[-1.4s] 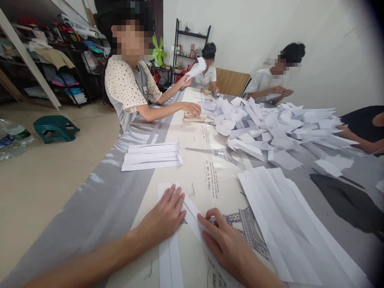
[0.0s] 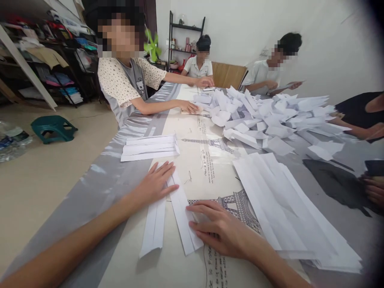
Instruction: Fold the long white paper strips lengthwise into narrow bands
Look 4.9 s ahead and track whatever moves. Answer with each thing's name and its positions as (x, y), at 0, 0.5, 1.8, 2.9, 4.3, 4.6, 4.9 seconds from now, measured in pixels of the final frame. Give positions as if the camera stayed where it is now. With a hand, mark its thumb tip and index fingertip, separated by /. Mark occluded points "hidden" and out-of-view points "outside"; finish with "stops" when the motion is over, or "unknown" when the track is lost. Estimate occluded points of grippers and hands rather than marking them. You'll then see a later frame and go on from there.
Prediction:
long white paper strip: (182, 208) (181, 208) (180, 207) (194, 205) (195, 195) (192, 194) (190, 197)
left hand: (177, 186)/(176, 168) (181, 191)/(179, 176) (180, 191)/(180, 175) (176, 185)/(184, 185) (178, 191)/(183, 188) (176, 187)/(180, 184) (175, 184)/(180, 178)
right hand: (200, 232)/(191, 231) (203, 243)/(196, 248) (205, 257)/(195, 260) (214, 212)/(209, 209) (212, 206)/(210, 204) (211, 208)/(203, 208) (210, 215)/(196, 214)

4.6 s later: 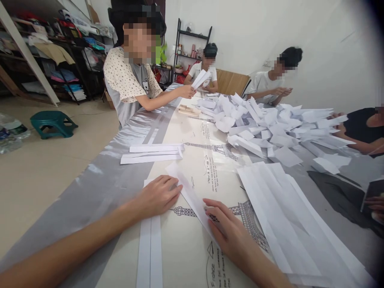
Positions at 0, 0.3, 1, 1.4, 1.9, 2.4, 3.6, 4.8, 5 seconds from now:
long white paper strip: (195, 202) (192, 205) (192, 206) (190, 206) (190, 207) (190, 206) (183, 214) stops
left hand: (178, 193)/(182, 190) (177, 190)/(182, 184) (179, 191)/(182, 187) (179, 190)/(182, 184) (179, 190)/(177, 175) (182, 190)/(178, 173) (184, 200)/(177, 173) (185, 202)/(180, 182) (187, 205)/(181, 183)
right hand: (215, 220)/(206, 219) (213, 226)/(199, 225) (218, 235)/(192, 218) (213, 243)/(190, 222) (212, 243)/(189, 223) (213, 244)/(188, 225) (196, 263)/(183, 233) (201, 274)/(188, 255) (198, 278)/(184, 242)

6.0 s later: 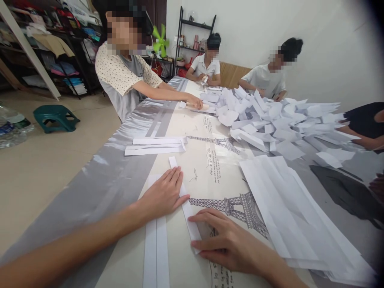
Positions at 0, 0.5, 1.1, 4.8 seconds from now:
left hand: (191, 198)/(183, 173) (193, 208)/(184, 174) (193, 208)/(184, 174) (188, 195)/(183, 168)
right hand: (201, 251)/(194, 251) (205, 249)/(195, 242) (206, 244)/(200, 248) (196, 243)/(190, 227)

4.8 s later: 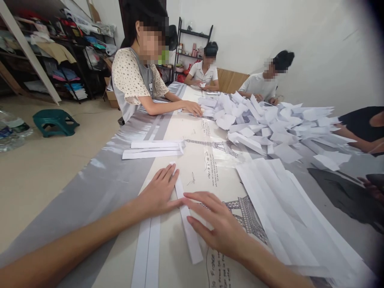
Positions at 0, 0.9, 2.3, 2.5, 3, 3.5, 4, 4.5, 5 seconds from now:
long white paper strip: (185, 211) (184, 208) (195, 196) (194, 197) (191, 201) (197, 200) (191, 209) (187, 217) (192, 219)
long white paper strip: (149, 227) (149, 227) (149, 227) (149, 227) (149, 227) (149, 227) (149, 227) (149, 227) (151, 217)
left hand: (186, 199)/(181, 171) (179, 175)/(179, 166) (182, 190)/(188, 193) (181, 189)/(182, 196) (180, 188)/(172, 195) (169, 155)/(174, 158) (176, 170)/(177, 165) (183, 183)/(185, 173) (158, 194)/(161, 190)
right hand: (193, 248)/(187, 232) (192, 222)/(181, 214) (207, 207)/(201, 202) (207, 208)/(204, 211) (213, 204)/(207, 211) (204, 207)/(203, 214) (199, 212)/(196, 198) (198, 232)/(187, 213) (196, 226)/(184, 214)

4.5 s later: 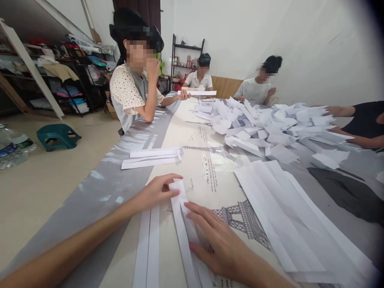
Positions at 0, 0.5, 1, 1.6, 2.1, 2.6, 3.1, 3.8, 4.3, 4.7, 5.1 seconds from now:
long white paper strip: (186, 226) (191, 228) (192, 227) (194, 227) (182, 216) (181, 212) (182, 210) stops
long white paper strip: (149, 229) (149, 228) (174, 226) (175, 228) (165, 212) stops
left hand: (181, 190)/(183, 180) (157, 203)/(160, 199) (184, 201)/(186, 186) (186, 204)/(189, 189) (175, 187)/(177, 175) (177, 188)/(178, 181) (175, 187)/(180, 182) (176, 187)/(180, 183) stops
right hand: (197, 241)/(185, 222) (195, 235)/(183, 223) (196, 232)/(187, 209) (194, 229)/(187, 204) (182, 285)/(183, 266) (190, 264)/(177, 266) (184, 258)/(177, 268) (184, 252)/(175, 252) (179, 253)/(179, 264) stops

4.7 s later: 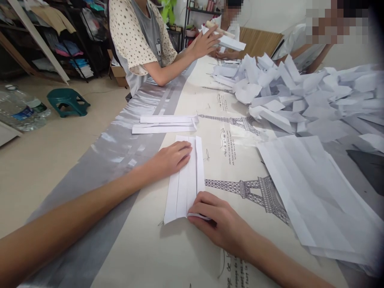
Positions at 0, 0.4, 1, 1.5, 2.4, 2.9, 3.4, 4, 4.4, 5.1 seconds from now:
left hand: (189, 155)/(193, 152) (189, 155)/(192, 154) (189, 155)/(194, 152) (195, 210)/(213, 176) (195, 211)/(211, 178) (197, 218)/(210, 179) (200, 217)/(212, 180) (201, 218)/(212, 180) (200, 217)/(213, 179) (203, 218)/(211, 181)
right hand: (193, 214)/(191, 224) (193, 214)/(191, 222) (193, 212)/(201, 204) (192, 214)/(206, 203) (205, 213)/(205, 207) (208, 215)/(203, 198) (211, 213)/(204, 197) (218, 232)/(202, 225) (207, 235)/(204, 229) (213, 222)/(210, 229)

